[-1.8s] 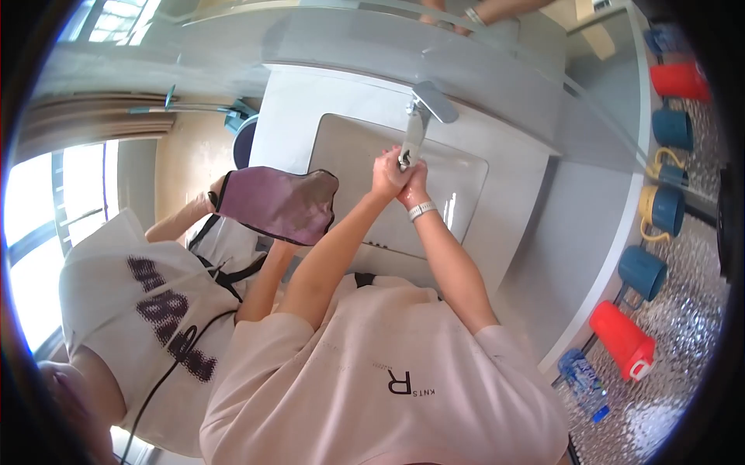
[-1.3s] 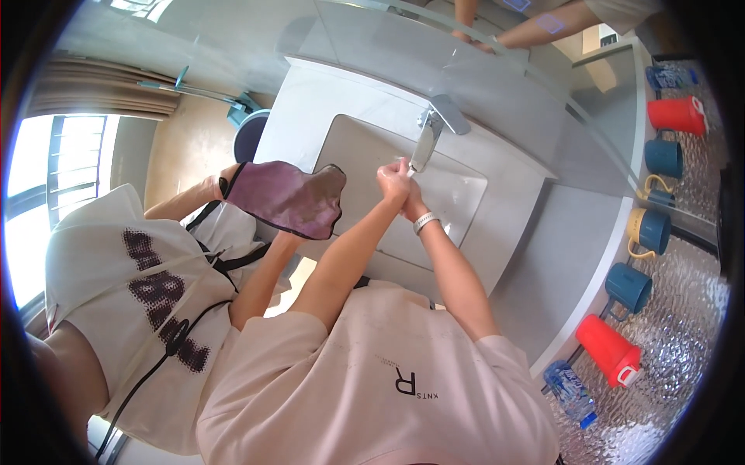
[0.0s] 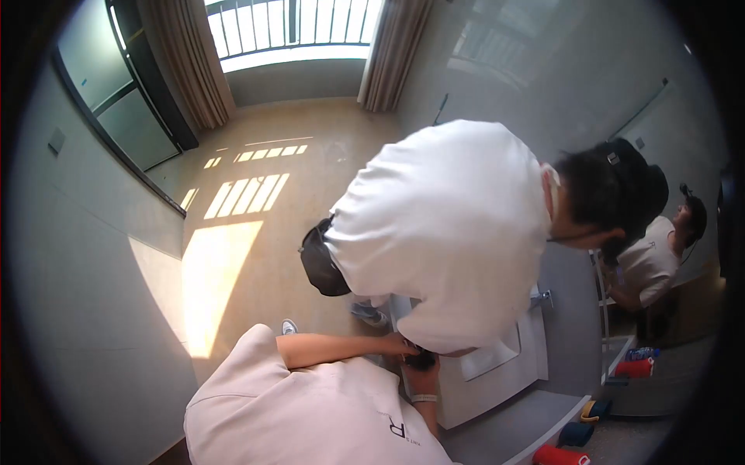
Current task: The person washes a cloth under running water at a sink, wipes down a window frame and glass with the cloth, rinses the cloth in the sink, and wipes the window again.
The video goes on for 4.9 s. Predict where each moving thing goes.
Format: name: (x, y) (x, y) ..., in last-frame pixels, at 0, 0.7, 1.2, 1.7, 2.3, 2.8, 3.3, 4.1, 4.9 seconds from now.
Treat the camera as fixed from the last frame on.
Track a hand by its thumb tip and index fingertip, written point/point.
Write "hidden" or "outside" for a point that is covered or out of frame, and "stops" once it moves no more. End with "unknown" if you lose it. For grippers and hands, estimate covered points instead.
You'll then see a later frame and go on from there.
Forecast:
green and black cloth: (419, 357) (221, 261) (214, 138) (233, 69) (265, 14) (271, 0) outside outside outside
left hand: (417, 350)/(420, 338) (214, 238)/(227, 242) (208, 135)/(212, 137) (221, 67)/(223, 68) (260, 22)/(263, 20) (262, 13)/(261, 13) outside outside outside
right hand: (416, 355)/(414, 347) (230, 251)/(220, 255) (219, 123)/(213, 131) (239, 60)/(233, 69) (270, 7)/(269, 9) outside outside outside outside

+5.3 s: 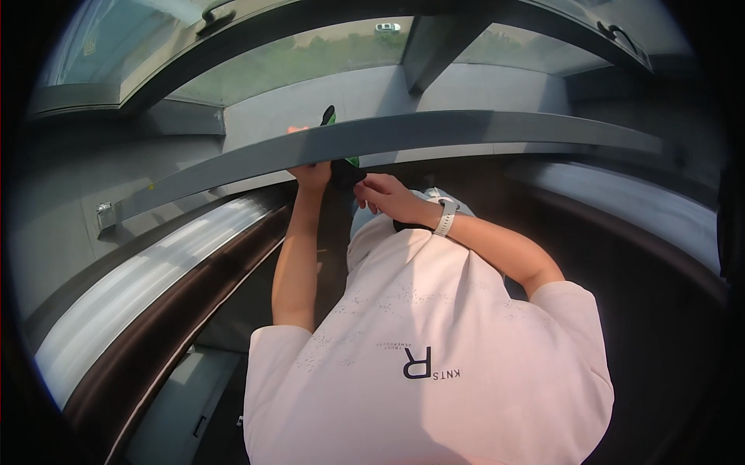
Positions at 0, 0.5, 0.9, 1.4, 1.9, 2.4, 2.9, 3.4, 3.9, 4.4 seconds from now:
green and black cloth: (341, 160) (339, 119) (335, 126) (333, 148) (331, 184) (328, 172) (289, 159) (308, 160) (313, 149) (317, 139)
left hand: (329, 140)/(321, 135) (331, 126)/(329, 130) (333, 129)/(330, 132) (337, 133)/(326, 124) (316, 162)/(315, 151) (311, 158)/(310, 147) (266, 184)/(278, 158) (260, 226)/(262, 222) (312, 251)/(304, 239) (307, 272)/(302, 261)
right hand: (355, 191)/(363, 199) (428, 159)/(425, 169) (444, 178)/(444, 186) (406, 205)/(406, 214) (392, 276)/(388, 282) (388, 293)/(385, 294) (274, 156)/(283, 135) (308, 141)/(304, 129) (327, 133)/(330, 126) (312, 138)/(322, 127)

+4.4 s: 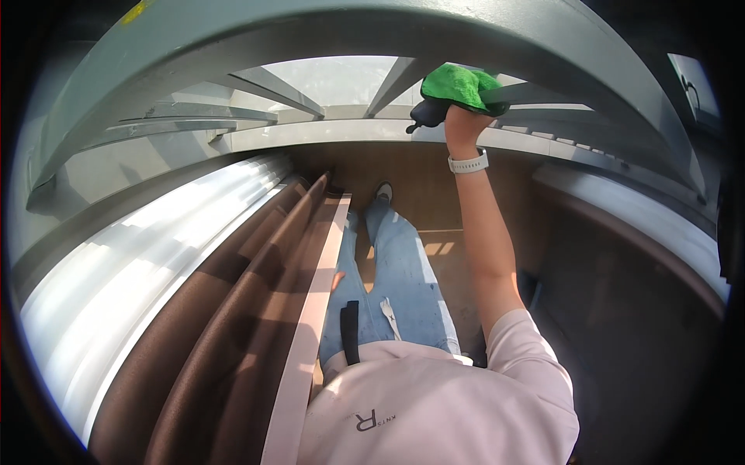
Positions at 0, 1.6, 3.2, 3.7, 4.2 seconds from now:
green and black cloth: (456, 91) (401, 151) (394, 97) (386, 112) (330, 104)
right hand: (449, 86)/(472, 77) (339, 164)/(400, 111) (380, 85)/(402, 63) (377, 107)/(402, 96) (382, 56)/(381, 42)

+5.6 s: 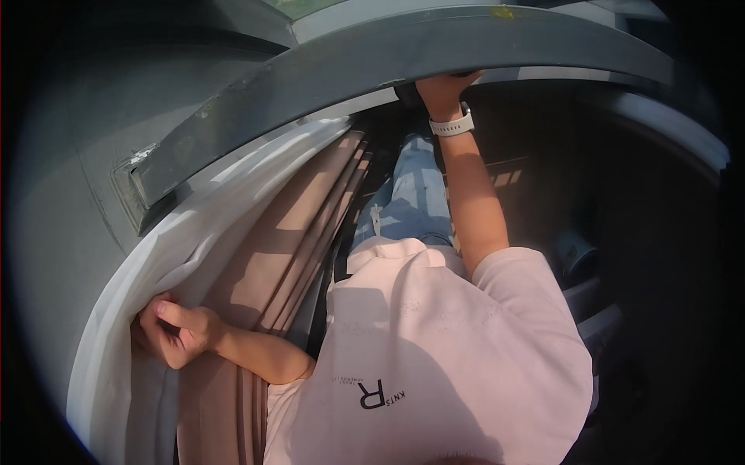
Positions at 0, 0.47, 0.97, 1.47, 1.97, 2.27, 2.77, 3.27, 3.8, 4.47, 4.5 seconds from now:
green and black cloth: (410, 92) (417, 76) (438, 101) (436, 88) (434, 76) (464, 126) (370, 140) (304, 130) (307, 114) (370, 92) (363, 98)
brown curtain with white lining: (215, 262) (217, 283) (209, 326) (260, 210) (239, 326) (244, 325) (224, 335) (223, 342) (227, 279) (206, 318) (209, 333)
left hand: (154, 297)/(162, 291) (167, 298)/(171, 283) (193, 306)/(192, 288) (200, 264)/(203, 252) (371, 167)/(372, 161) (405, 161)/(373, 125) (338, 181)/(320, 184) (310, 163)/(290, 180) (332, 120)/(314, 116) (340, 192)/(328, 211) (338, 202)/(327, 220)
right hand: (429, 52)/(438, 45) (410, 64)/(413, 72) (432, 57)/(450, 57) (409, 50)/(416, 53) (409, 57)/(423, 53) (423, 148)/(441, 128) (401, 167)/(387, 153) (278, 130)/(284, 96) (298, 110)/(298, 74) (369, 83)/(373, 76) (366, 86)/(370, 80)

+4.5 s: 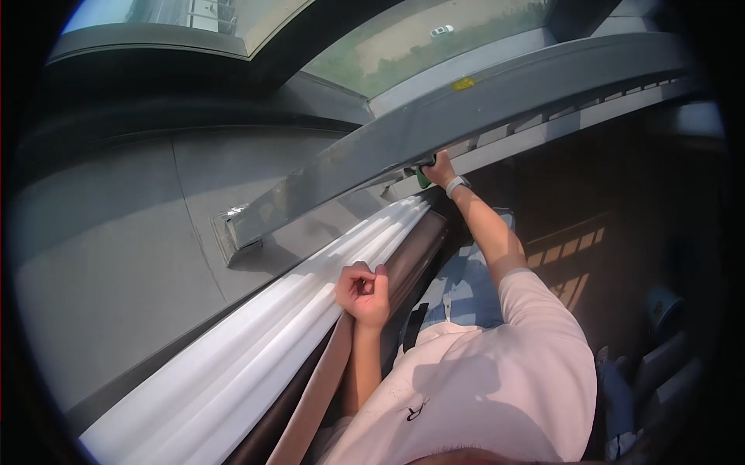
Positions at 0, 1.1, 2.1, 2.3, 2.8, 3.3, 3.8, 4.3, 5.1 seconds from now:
green and black cloth: (424, 171) (389, 159) (394, 157) (354, 176) (377, 143) (386, 156) (396, 170) (406, 185) (674, 271)
brown curtain with white lining: (268, 343) (305, 312) (318, 318) (346, 294) (315, 314) (311, 328) (325, 332) (244, 360) (262, 365)
left hand: (383, 261)/(372, 274) (385, 253)/(373, 265) (439, 302)/(423, 311) (444, 282)/(428, 289) (380, 269)/(373, 274) (367, 284)/(361, 293) (398, 299)/(388, 306) (346, 324)/(344, 334) (679, 316)/(664, 337)
right hand: (425, 160)/(428, 154) (376, 159)/(384, 153) (386, 163)/(399, 159) (356, 164)/(376, 159) (365, 177)/(363, 171) (355, 183)/(355, 176) (360, 186)/(361, 178) (404, 197)/(408, 181) (665, 275)/(676, 252)

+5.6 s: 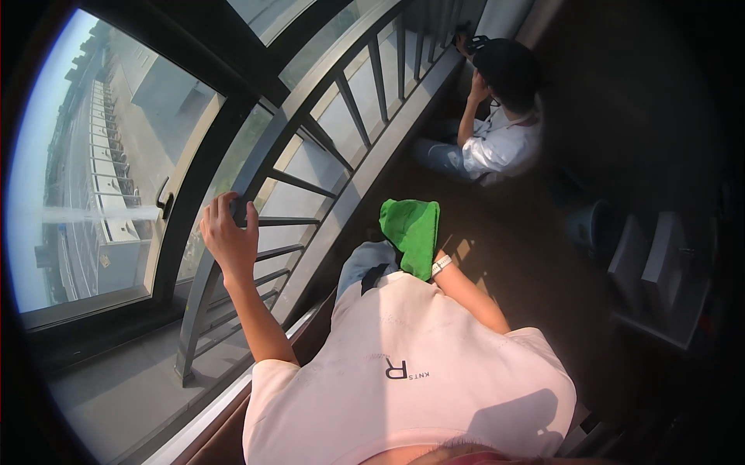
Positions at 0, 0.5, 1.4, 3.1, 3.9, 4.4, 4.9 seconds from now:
green and black cloth: (411, 232) (427, 98) outside hidden outside outside outside
left hand: (243, 205)/(232, 199) (260, 125)/(250, 121) (274, 34)/(273, 40) outside stops
right hand: (408, 218)/(392, 212) (430, 78)/(423, 72) outside outside outside outside outside

